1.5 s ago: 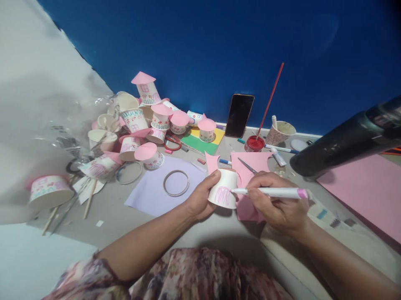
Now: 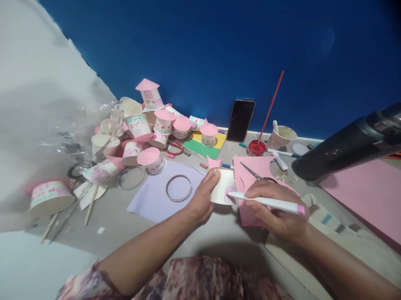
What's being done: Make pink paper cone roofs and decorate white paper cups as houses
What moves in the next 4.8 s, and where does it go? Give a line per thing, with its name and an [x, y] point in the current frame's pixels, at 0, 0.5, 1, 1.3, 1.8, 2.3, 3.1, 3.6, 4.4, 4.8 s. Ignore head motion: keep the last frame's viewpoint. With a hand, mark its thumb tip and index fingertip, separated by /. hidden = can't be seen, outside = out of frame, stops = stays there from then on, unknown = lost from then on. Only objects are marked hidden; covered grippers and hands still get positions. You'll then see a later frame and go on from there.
white marker with pink end: [266, 202] [263, 203] [264, 202] [263, 202] [266, 201] [266, 200] [269, 201] [273, 198] [275, 193] [272, 194]
right hand: [249, 199]/[244, 201] [247, 199]/[240, 201] [248, 197]/[242, 200] [247, 198]/[242, 201] [248, 195]/[244, 200] [249, 193]/[247, 200] [250, 192]/[249, 199] [254, 191]/[252, 199] [256, 187]/[253, 192] [252, 189]/[250, 196]

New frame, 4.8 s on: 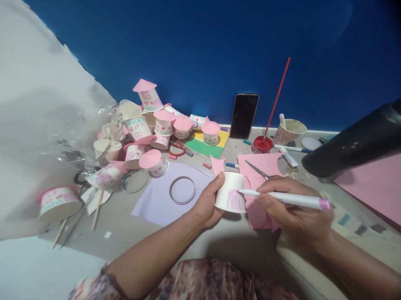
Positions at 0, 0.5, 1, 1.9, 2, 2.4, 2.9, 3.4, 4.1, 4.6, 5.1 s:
white marker with pink end: [283, 197] [284, 198] [289, 199] [289, 199] [288, 200] [278, 207] [278, 209] [288, 186] [280, 151] [313, 150] [281, 172]
left hand: [224, 170]/[237, 176] [224, 170]/[238, 178] [223, 170]/[239, 177] [223, 169]/[238, 178] [225, 171]/[235, 177] [228, 173]/[231, 178] [227, 173]/[230, 178] [222, 167]/[234, 174] [226, 170]/[232, 166] [228, 176]/[226, 160] [205, 167]/[209, 173]
right hand: [260, 191]/[258, 199] [262, 191]/[260, 202] [263, 193]/[261, 203] [264, 193]/[263, 202] [263, 194]/[261, 203] [255, 202]/[252, 209] [254, 205]/[251, 217] [267, 185]/[264, 185] [289, 147]/[278, 147] [346, 135]/[319, 146] [293, 168]/[286, 171]

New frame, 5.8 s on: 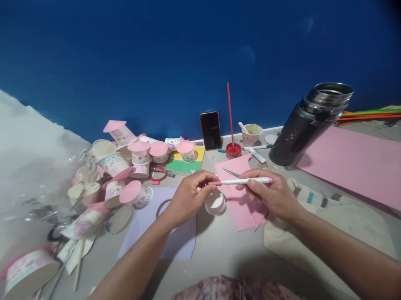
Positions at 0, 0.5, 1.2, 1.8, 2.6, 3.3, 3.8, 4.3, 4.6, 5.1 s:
white paper cup with pink drawing: [216, 203] [216, 203] [216, 203] [214, 201] [204, 196] [205, 196] [206, 197] [203, 196] [198, 195] [208, 195]
white marker with pink end: [245, 181] [240, 185] [199, 168] stops
pink marker cap: [216, 183] [214, 184] [186, 167] stops
left hand: [217, 183]/[220, 185] [212, 185]/[217, 186] [194, 224]/[192, 211] [219, 209]/[211, 185] [197, 183]/[201, 186] [206, 192]/[199, 185] [208, 195]/[200, 187] [206, 192]/[198, 184] [189, 179]/[202, 183] [203, 202]/[205, 173]
right hand: [245, 180]/[239, 179] [237, 188]/[230, 185] [239, 164]/[241, 169] [249, 197]/[248, 202] [237, 178]/[236, 185] [239, 163]/[226, 156] unknown

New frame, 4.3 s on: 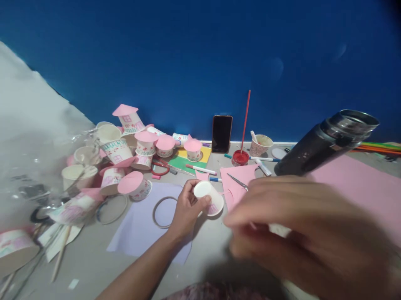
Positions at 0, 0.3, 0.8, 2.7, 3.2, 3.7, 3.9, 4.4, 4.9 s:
white paper cup with pink drawing: [209, 198] [203, 196] [214, 198] hidden hidden [222, 198] [220, 197] [222, 203] [221, 197]
pink paper sheet with cutouts: [238, 183] [238, 183] [238, 183] [241, 189] [239, 177] [238, 186] [238, 188] [241, 190] [241, 195]
left hand: [213, 195]/[204, 185] [197, 179]/[207, 184] [213, 206]/[212, 176] unknown
right hand: [254, 259]/[247, 253] [229, 190]/[227, 196] [218, 222]/[213, 181] [232, 190]/[241, 189] [234, 182]/[239, 186] [248, 171]/[250, 161] [248, 172]/[250, 170] [246, 175]/[252, 166] [241, 181]/[245, 174]

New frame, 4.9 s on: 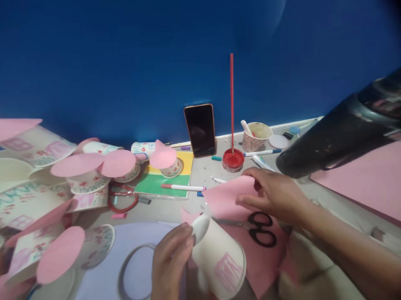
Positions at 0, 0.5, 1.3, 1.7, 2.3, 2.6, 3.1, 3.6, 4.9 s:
white paper cup with pink drawing: [218, 255] [215, 252] [215, 246] [216, 248] [185, 225] [176, 219] [182, 224] [189, 230] [189, 230]
pink paper sheet with cutouts: [244, 221] [259, 247] [244, 233] [249, 238] [251, 245] stops
white marker with blue-green end: [220, 181] [220, 181] [220, 181] [237, 183] [236, 190] [237, 183] [244, 177] [311, 178] [259, 203]
left hand: [213, 272]/[187, 238] [207, 269]/[188, 240] [208, 270]/[202, 242] [208, 273]/[192, 235] [190, 249]/[163, 213] [175, 236]/[158, 213] [185, 240]/[167, 222] [184, 243]/[174, 232] outside/[260, 285]
right hand: [240, 196]/[243, 182] [242, 210]/[247, 205] [248, 186]/[256, 188] [249, 185]/[257, 187] [245, 184]/[247, 186] [245, 184]/[250, 184] [247, 180]/[246, 181] [292, 156]/[280, 162] [253, 191]/[254, 194]

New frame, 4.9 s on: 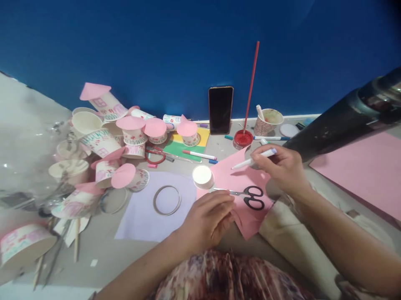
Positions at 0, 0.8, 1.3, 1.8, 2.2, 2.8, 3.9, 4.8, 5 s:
white paper cup with pink drawing: [202, 178] [202, 178] [202, 178] [202, 178] [202, 178] [200, 179] [207, 201] [200, 203] [200, 203]
white marker with pink end: [202, 155] [202, 155] [202, 155] [202, 155] [202, 155] [202, 155] [202, 155] [198, 155] [212, 167]
pink marker cap: [187, 152] [187, 152] [187, 152] [187, 152] [187, 152] [187, 152] [187, 152] [183, 158] [190, 171]
left hand: [233, 219]/[243, 208] [231, 214]/[239, 205] [228, 211]/[239, 208] [227, 211]/[238, 208] [230, 221]/[239, 215] [204, 186]/[194, 165] [190, 190]/[206, 169] [183, 185]/[170, 159] [189, 171]/[194, 168]
right hand: [252, 156]/[252, 160] [253, 148]/[256, 154] [246, 160]/[244, 160] [262, 148]/[264, 153] [260, 149]/[263, 153] [253, 159]/[256, 160] [222, 227]/[205, 179] [208, 156]/[209, 156] [215, 167]/[217, 167]

